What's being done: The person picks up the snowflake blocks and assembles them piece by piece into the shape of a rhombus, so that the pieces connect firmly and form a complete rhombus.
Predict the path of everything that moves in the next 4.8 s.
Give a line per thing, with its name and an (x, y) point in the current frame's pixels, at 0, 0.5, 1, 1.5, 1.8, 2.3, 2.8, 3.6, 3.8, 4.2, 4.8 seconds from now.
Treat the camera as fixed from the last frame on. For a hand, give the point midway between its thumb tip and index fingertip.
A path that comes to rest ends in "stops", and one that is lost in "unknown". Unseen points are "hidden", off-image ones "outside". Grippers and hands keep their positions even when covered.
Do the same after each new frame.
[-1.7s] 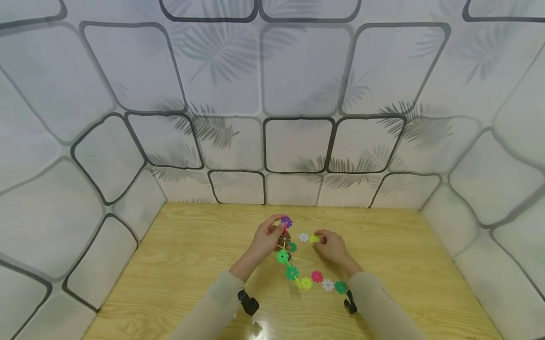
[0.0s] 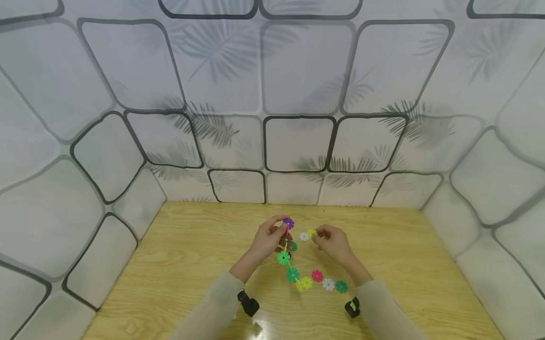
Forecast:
yellow snowflake block: (312, 233) (307, 232) (302, 232) (299, 234) (298, 234) (299, 231) (298, 231) (293, 231) stops
right hand: (313, 236) (308, 235) (303, 235) (300, 238) (300, 239) (300, 238) (300, 236) (304, 238) stops

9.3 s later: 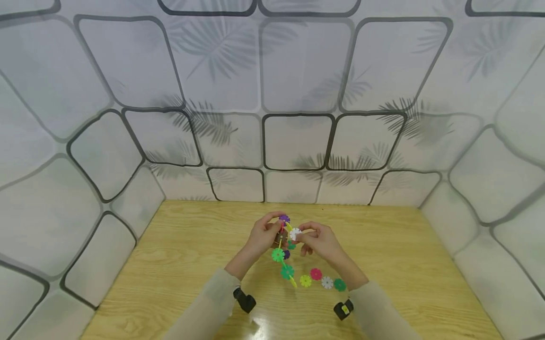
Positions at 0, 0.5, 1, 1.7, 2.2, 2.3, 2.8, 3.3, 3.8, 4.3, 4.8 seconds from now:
yellow snowflake block: (290, 227) (289, 227) (291, 227) (289, 227) (286, 229) (286, 228) (284, 227) (282, 226) stops
right hand: (296, 234) (296, 234) (297, 233) (295, 234) (293, 235) (293, 235) (298, 231) (296, 237) (292, 243) stops

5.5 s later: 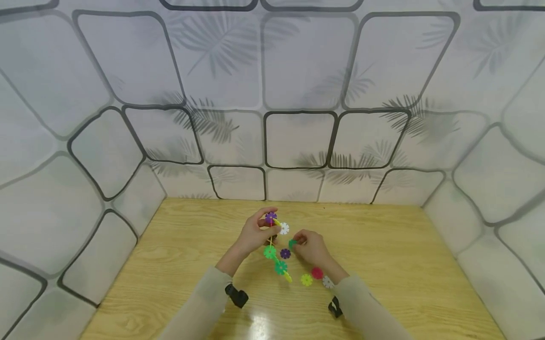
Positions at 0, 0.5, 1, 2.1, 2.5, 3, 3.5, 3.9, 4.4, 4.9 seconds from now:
multicolored snowflake block chain: (271, 244) (271, 242) (273, 242) (276, 244) (278, 245) (282, 248) (282, 254) (278, 252) stops
dark green snowflake block: (293, 244) (295, 234) (295, 233) (294, 231) (294, 232) (294, 230) (292, 233) (288, 231) stops
left hand: (279, 218) (279, 217) (281, 216) (282, 218) (282, 219) (285, 227) (286, 232) (281, 229) stops
right hand: (293, 243) (295, 237) (296, 235) (295, 235) (294, 235) (293, 233) (290, 236) (302, 232) (317, 250) (319, 267)

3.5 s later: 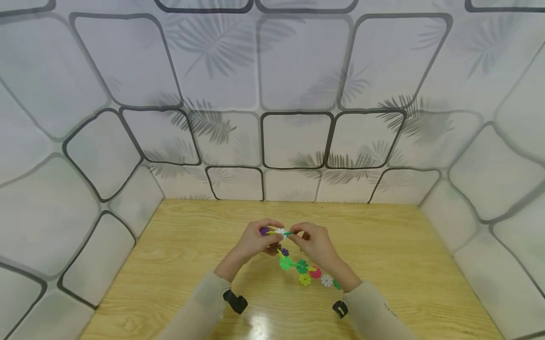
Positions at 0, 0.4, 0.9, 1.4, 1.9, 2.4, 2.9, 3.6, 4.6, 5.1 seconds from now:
pink snowflake block: (316, 273) (316, 273) (316, 273) (316, 273) (316, 273) (317, 270) (317, 264) (317, 235) (301, 229) (299, 228)
right hand: (288, 236) (300, 231) (315, 250) (317, 267) (316, 272) (317, 271) (318, 261) (319, 233) (302, 227) (300, 225)

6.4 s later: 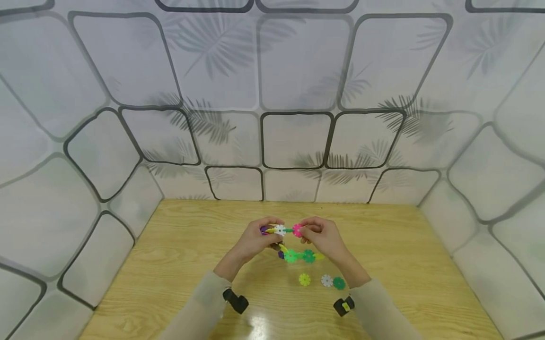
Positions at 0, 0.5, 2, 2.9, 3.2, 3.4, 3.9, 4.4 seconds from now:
multicolored snowflake block chain: (284, 248) (285, 248) (289, 263) (291, 259) (288, 257) (287, 255) (283, 249) (284, 249)
white snowflake block: (280, 230) (280, 229) (277, 240) (275, 239) (272, 238) (271, 236) (266, 231) (266, 231)
dark green snowflake block: (289, 230) (288, 230) (286, 238) (284, 236) (280, 234) (278, 233) (272, 228) (273, 227)
pink snowflake block: (297, 230) (297, 230) (292, 234) (290, 231) (287, 230) (285, 228) (279, 222) (279, 222)
right hand: (299, 227) (298, 227) (295, 230) (305, 225) (317, 229) (325, 235) (335, 258) (338, 274)

